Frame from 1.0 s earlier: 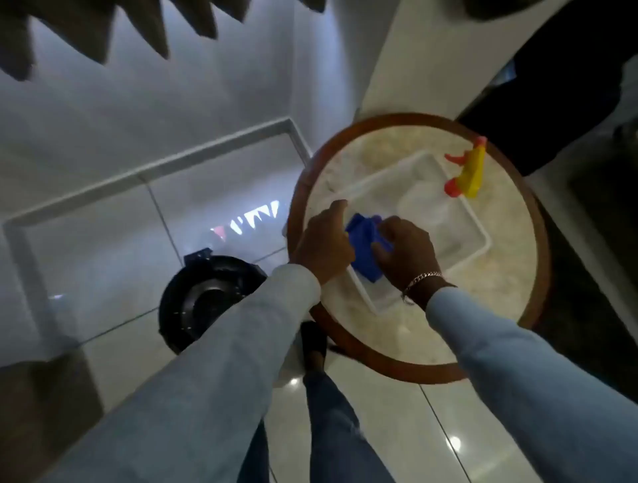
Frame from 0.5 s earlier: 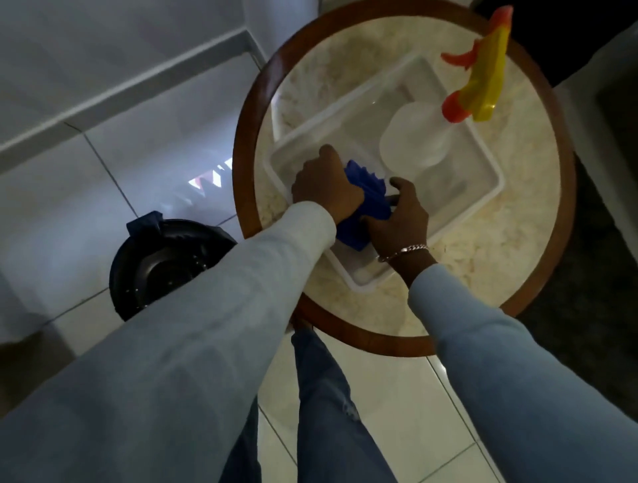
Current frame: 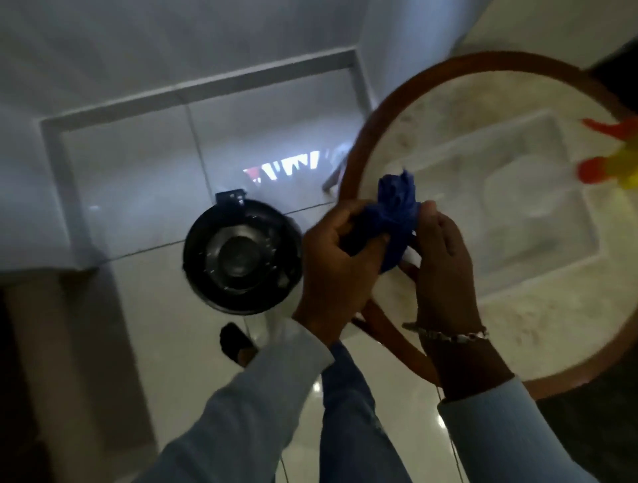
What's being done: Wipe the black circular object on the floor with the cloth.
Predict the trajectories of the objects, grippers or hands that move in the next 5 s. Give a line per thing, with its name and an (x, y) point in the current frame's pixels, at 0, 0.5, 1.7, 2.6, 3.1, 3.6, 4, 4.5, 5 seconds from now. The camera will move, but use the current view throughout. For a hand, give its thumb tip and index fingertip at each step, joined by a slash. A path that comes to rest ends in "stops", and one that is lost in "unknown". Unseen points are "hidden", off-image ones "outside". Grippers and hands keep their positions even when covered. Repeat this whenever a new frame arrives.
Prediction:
blue cloth: (390, 219) (254, 253) (256, 252) (248, 239) (230, 290) (242, 281) (214, 262) (201, 254) (210, 268)
left hand: (383, 230)/(385, 205) (208, 288)/(179, 256) (222, 302)/(199, 242) (225, 299)/(200, 242) (224, 298)/(198, 244) (260, 294)/(243, 263) (227, 270)/(197, 241) (212, 260)/(176, 240) (221, 276)/(188, 252)
right hand: (423, 211)/(402, 208) (244, 251)/(253, 234) (247, 268)/(254, 240) (241, 251)/(246, 223) (242, 278)/(237, 251) (263, 262)/(251, 236) (264, 266)/(249, 237) (262, 273)/(244, 243) (256, 271)/(241, 241)

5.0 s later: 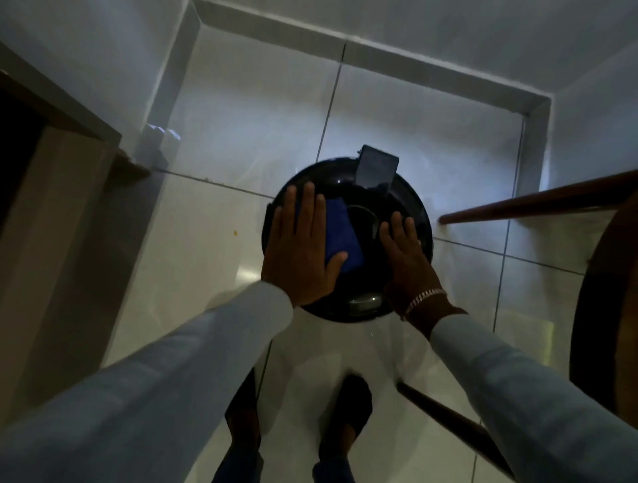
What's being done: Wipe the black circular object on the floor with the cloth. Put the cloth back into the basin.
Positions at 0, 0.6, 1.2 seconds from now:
blue cloth: (333, 235) (342, 280) (365, 280)
left hand: (343, 253)/(317, 200) (328, 266)/(319, 230) (356, 256)/(344, 245)
right hand: (378, 273)/(383, 222) (377, 267)/(381, 222) (374, 286)/(388, 287)

